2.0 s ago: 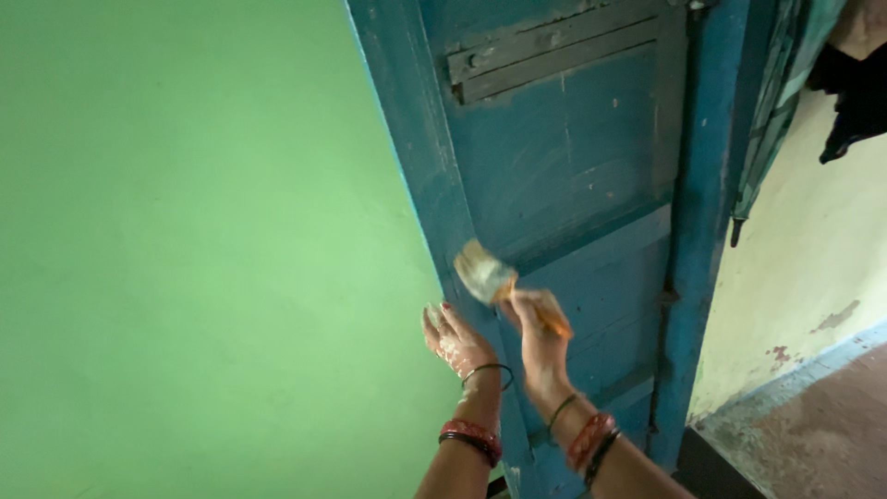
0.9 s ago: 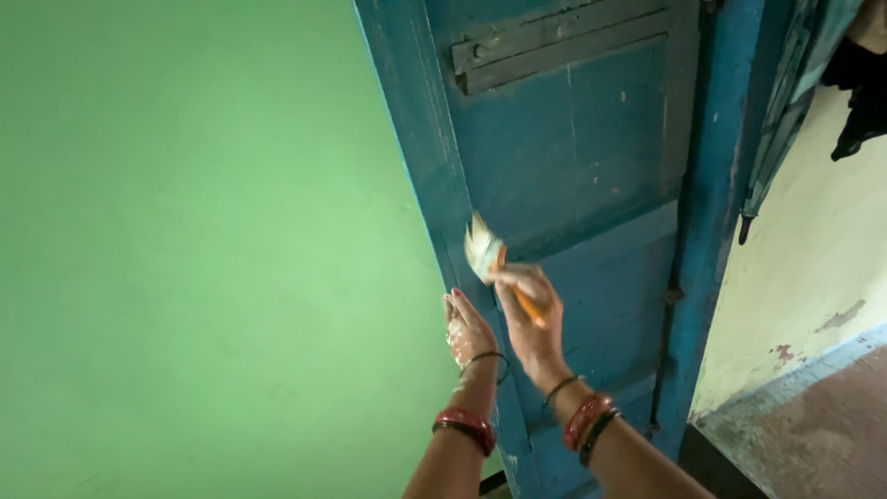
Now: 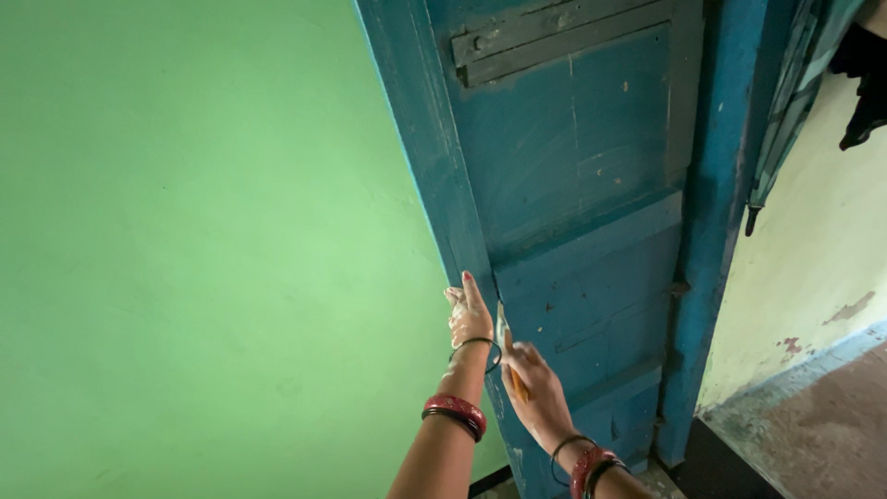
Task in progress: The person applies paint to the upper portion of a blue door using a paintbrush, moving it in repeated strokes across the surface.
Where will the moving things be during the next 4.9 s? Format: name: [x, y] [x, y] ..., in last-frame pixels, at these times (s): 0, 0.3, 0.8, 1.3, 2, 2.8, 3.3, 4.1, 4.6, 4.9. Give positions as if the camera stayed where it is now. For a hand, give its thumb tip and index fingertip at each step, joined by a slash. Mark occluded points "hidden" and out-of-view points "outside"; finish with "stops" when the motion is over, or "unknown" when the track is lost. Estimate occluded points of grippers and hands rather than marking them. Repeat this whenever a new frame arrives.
paintbrush with orange handle: [507, 347] [498, 262] [476, 149] [518, 340] [438, 29] [485, 317] [501, 322] [634, 244] [636, 229] [630, 238]
left hand: [464, 277]/[450, 287] [462, 278]/[450, 284] [460, 275]/[448, 285] [454, 283]/[447, 289] [437, 281]/[450, 287] [424, 293]/[442, 288] [445, 287]/[419, 293] [566, 291]/[524, 265] [536, 311]/[536, 253] [531, 310]/[534, 249]
right hand: [504, 365]/[500, 363] [490, 256]/[485, 259] [484, 159]/[471, 155] [515, 341]/[502, 342] [429, 44]/[425, 48] [523, 359]/[502, 344] [513, 348]/[500, 335] [638, 242]/[633, 238] [641, 234]/[640, 230] [637, 245]/[634, 239]

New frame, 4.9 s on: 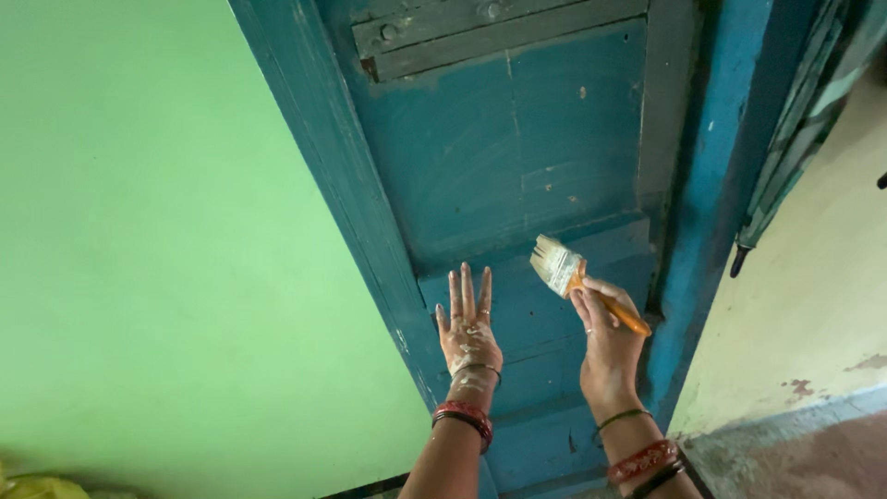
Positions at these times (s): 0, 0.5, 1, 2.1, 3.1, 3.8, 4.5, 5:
paintbrush with orange handle: [581, 281] [584, 285] [592, 291] [687, 282] [680, 179] [676, 183] [455, 226] [441, 244]
left hand: [470, 335]/[485, 269] [476, 337]/[486, 268] [485, 329]/[479, 265] [468, 328]/[475, 288] [513, 321]/[476, 268] [512, 331]/[480, 268] [487, 338]/[439, 287] [482, 350]/[434, 317]
right hand: [585, 292]/[586, 284] [619, 291]/[599, 289] [624, 294]/[594, 290] [697, 287]/[700, 285] [683, 177]/[674, 180] [668, 174]/[666, 178] [448, 231]/[471, 254] [433, 227]/[436, 238]

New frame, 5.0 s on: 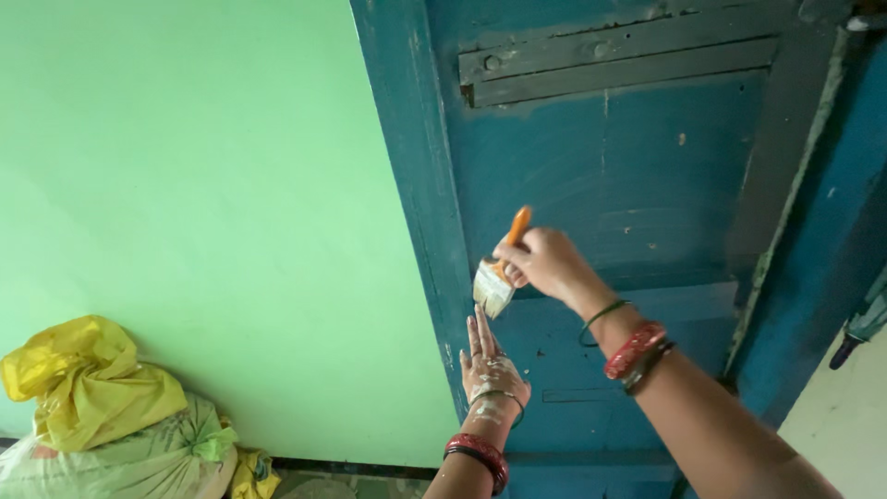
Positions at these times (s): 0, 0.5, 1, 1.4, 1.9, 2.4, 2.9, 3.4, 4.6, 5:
paintbrush with orange handle: [503, 265] [522, 259] [510, 271] [671, 263] [822, 262] [648, 257] [684, 277] [818, 299] [780, 327] [729, 345]
left hand: [521, 378]/[483, 333] [524, 384]/[485, 335] [527, 375]/[487, 341] [530, 357]/[493, 339] [525, 351]/[500, 338] [534, 353]/[496, 323] [529, 354]/[495, 330] [540, 358]/[497, 334] [530, 352]/[493, 335] [528, 356]/[498, 324]
right hand: [498, 247]/[500, 258] [518, 247]/[517, 259] [508, 255]/[511, 267] [667, 246]/[675, 266] [825, 242]/[837, 255] [640, 264]/[643, 291] [685, 261]/[684, 278] [826, 301]/[819, 304] [782, 334]/[768, 326] [760, 370]/[735, 335]

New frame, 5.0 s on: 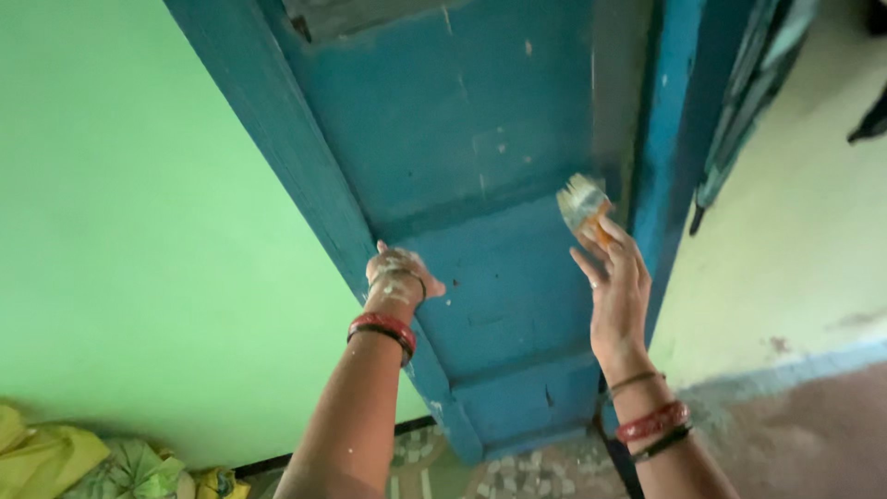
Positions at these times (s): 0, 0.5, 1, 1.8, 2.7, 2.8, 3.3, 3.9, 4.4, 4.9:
paintbrush with orange handle: [595, 226] [553, 243] [611, 241] [658, 211] [578, 194] [635, 188] [426, 236] [646, 186] [448, 218] [615, 160]
left hand: [442, 287]/[410, 265] [444, 290]/[409, 271] [439, 288]/[408, 280] [439, 291]/[404, 279] [427, 298]/[401, 297] [426, 297]/[401, 295] [429, 299]/[405, 289] [428, 299]/[402, 287] [425, 300]/[401, 279] [408, 294]/[388, 271]
right hand: [619, 240]/[599, 215] [602, 259]/[583, 249] [614, 271]/[605, 263] [658, 224]/[641, 229] [586, 207]/[577, 219] [658, 194]/[634, 208] [437, 263]/[441, 267] [644, 200]/[637, 207] [459, 243]/[460, 252] [611, 174]/[596, 190]

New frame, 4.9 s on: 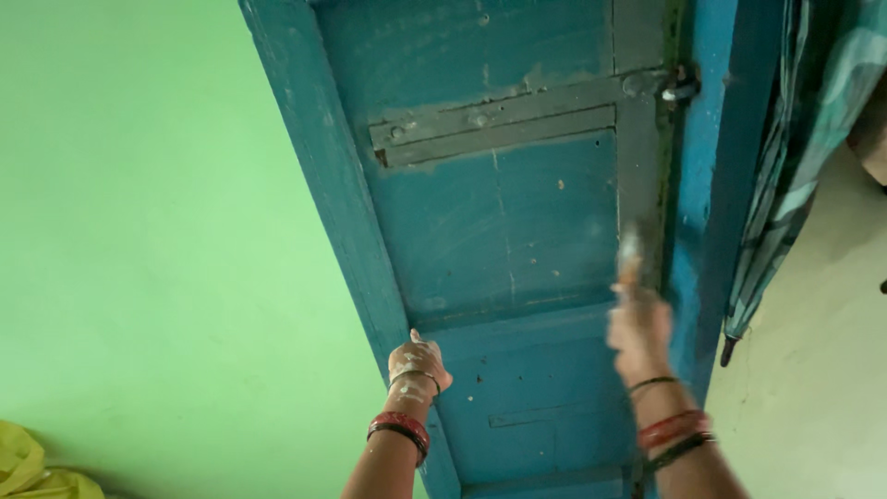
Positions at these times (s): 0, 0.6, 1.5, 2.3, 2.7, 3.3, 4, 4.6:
paintbrush with orange handle: [629, 269] [588, 240] [545, 245] [463, 265] [665, 265] [664, 207] [522, 140] [447, 183]
left hand: [438, 370]/[421, 347] [425, 356]/[421, 352] [420, 349]/[414, 340] [414, 365]/[405, 323] [410, 368]/[402, 323] [412, 357]/[399, 315] [413, 366]/[405, 320] [413, 370]/[406, 321]
right hand: [626, 281]/[613, 292] [591, 268]/[588, 272] [549, 270]/[547, 278] [474, 283]/[471, 292] [679, 280]/[657, 284] [679, 213]/[659, 214] [530, 150]/[532, 158] [458, 199]/[460, 206]

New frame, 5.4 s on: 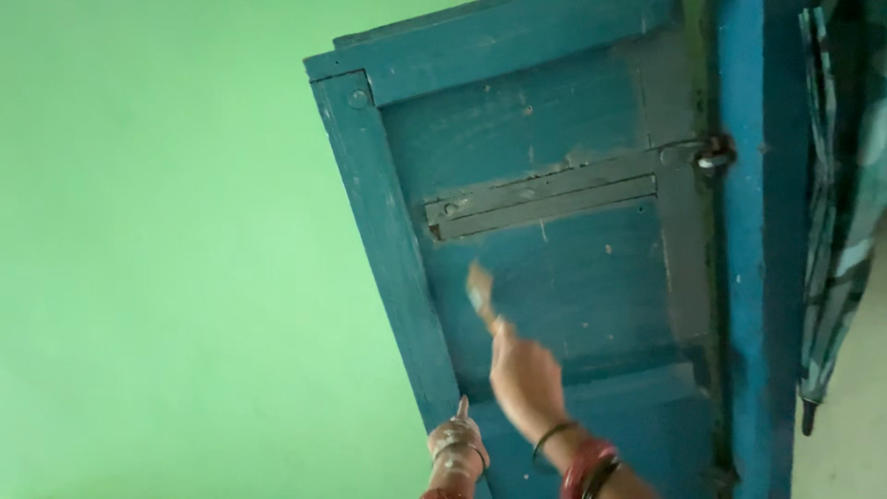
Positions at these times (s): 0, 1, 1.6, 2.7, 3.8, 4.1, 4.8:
paintbrush with orange handle: [485, 306] [688, 286] [491, 392] [749, 363] [591, 401] [573, 393] [587, 381]
left hand: [472, 449]/[468, 413] [468, 459]/[467, 426] [475, 471]/[467, 442] [632, 440]/[631, 463] [600, 422]/[588, 404] [581, 428]/[567, 398] [589, 405]/[577, 392]
right hand: [499, 337]/[501, 341] [691, 298]/[698, 297] [510, 419]/[502, 393] [777, 384]/[768, 372] [621, 472]/[605, 448] [599, 479]/[600, 441] [582, 445]/[586, 379]

